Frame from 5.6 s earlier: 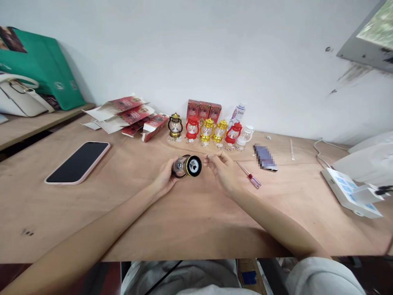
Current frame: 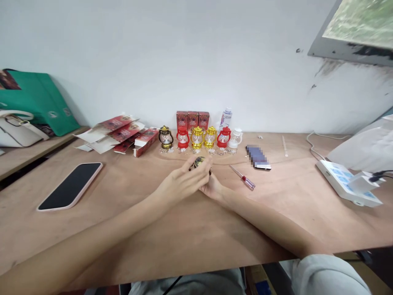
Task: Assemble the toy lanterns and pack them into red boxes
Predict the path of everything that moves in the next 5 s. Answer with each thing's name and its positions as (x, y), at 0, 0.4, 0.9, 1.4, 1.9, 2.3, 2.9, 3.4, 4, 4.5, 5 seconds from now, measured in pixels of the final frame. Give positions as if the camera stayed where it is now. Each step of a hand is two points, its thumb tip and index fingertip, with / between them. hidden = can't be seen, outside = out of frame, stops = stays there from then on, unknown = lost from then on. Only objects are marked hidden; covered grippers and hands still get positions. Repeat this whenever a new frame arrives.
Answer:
black and gold toy lantern: (198, 164) (183, 167) (172, 157) (175, 170) (181, 166) stops
left hand: (197, 182)/(217, 178) (177, 166)/(179, 155) (179, 167)/(172, 158) (180, 179)/(176, 166) (183, 178)/(178, 166) (168, 159)/(174, 163) stops
right hand: (200, 166)/(194, 166) (199, 173)/(192, 171) (201, 177)/(197, 170) (197, 174)/(199, 174) (202, 170)/(200, 169) (203, 170)/(202, 166) (194, 163)/(192, 165) (207, 151)/(208, 158) (204, 164)/(201, 157) (199, 159)/(201, 159) (193, 164)/(193, 167)

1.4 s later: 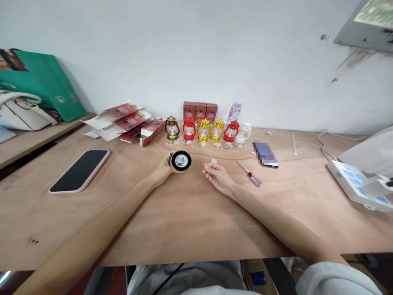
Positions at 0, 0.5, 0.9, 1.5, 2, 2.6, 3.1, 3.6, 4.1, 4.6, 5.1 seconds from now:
left hand: (185, 171)/(181, 158) (188, 171)/(183, 158) (174, 150)/(179, 155) (174, 153)/(181, 152) (175, 153)/(179, 153) (173, 152)/(179, 151) (172, 151)/(178, 152) (175, 152)/(179, 153) (178, 154)/(182, 153) (176, 152)/(181, 153) (174, 154)/(182, 152)
right hand: (203, 167)/(204, 167) (208, 163)/(205, 162) (209, 163)/(208, 159) (201, 156)/(199, 158) (214, 144)/(216, 151) (210, 157)/(207, 151) (206, 152)/(207, 152) (200, 156)/(200, 160) (197, 161)/(199, 163) (210, 162)/(206, 150) (204, 150)/(205, 150)

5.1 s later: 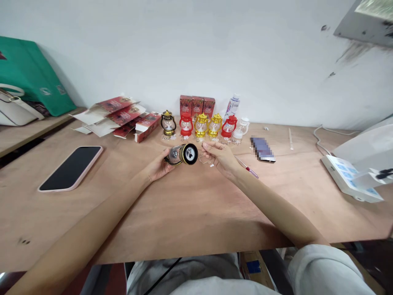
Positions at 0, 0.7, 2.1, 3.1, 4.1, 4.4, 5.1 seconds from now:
white battery cover: (212, 156) (212, 156) (212, 156) (212, 156) (210, 143) (197, 151) (190, 160)
right hand: (202, 145)/(203, 145) (205, 144)/(205, 142) (195, 154)/(195, 152) (207, 144)/(204, 144) (207, 141)/(211, 141) (199, 151)/(197, 148) (195, 162)/(192, 166)

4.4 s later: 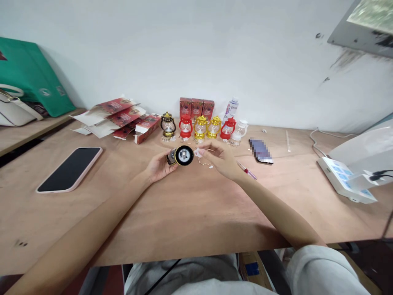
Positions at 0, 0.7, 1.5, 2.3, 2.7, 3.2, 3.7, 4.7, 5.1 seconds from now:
white battery cover: (198, 152) (190, 161) (188, 159) (188, 159) (189, 158) (189, 159) (189, 158) (185, 162) (187, 158)
right hand: (199, 152)/(197, 150) (195, 164)/(192, 168) (192, 165)/(191, 169) (193, 166)/(189, 168) (196, 165)/(188, 167) (196, 164)/(190, 165) (192, 162)/(194, 158) (207, 161)/(203, 163) (202, 156)/(201, 158)

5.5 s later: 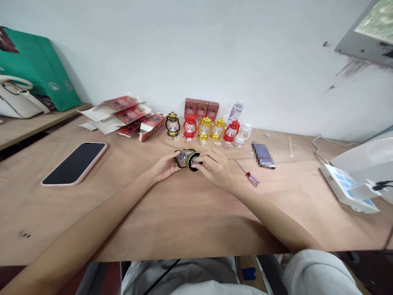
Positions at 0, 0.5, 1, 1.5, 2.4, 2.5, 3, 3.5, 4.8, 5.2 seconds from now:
small plastic battery tab: hidden hidden (212, 168) (212, 168) (202, 161) (202, 160) (201, 159) (202, 159) hidden hidden
right hand: (193, 165)/(194, 165) (196, 165)/(195, 169) (215, 167)/(213, 168) (216, 167)/(217, 171) (203, 162)/(207, 166) (204, 163)/(207, 167) (206, 159)/(207, 165) (207, 158)/(207, 163) (204, 158)/(204, 158) (204, 160)/(202, 163)

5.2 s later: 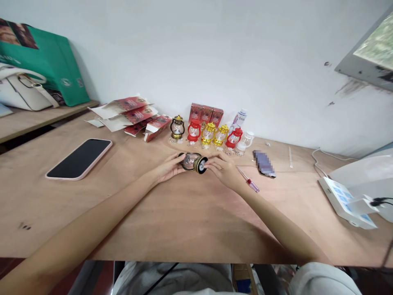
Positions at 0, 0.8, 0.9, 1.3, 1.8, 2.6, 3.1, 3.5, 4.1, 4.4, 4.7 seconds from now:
black and gold toy lantern: (193, 162) (179, 160) (179, 160) (186, 163) (189, 165) (186, 170) (186, 171) stops
left hand: (187, 156)/(189, 155) (179, 147)/(184, 151) (180, 147)/(183, 150) (190, 157)/(189, 153) (194, 164)/(194, 159) (191, 161)/(194, 164) (192, 164)/(194, 167) stops
right hand: (208, 164)/(206, 167) (207, 166)/(207, 165) (207, 167)/(208, 167) (212, 155)/(212, 156) (211, 150)/(212, 152) (210, 150)/(212, 153) (209, 155)/(209, 156) (205, 160)/(205, 162) (204, 162)/(203, 164) (204, 163)/(203, 166) (205, 166)/(205, 168)

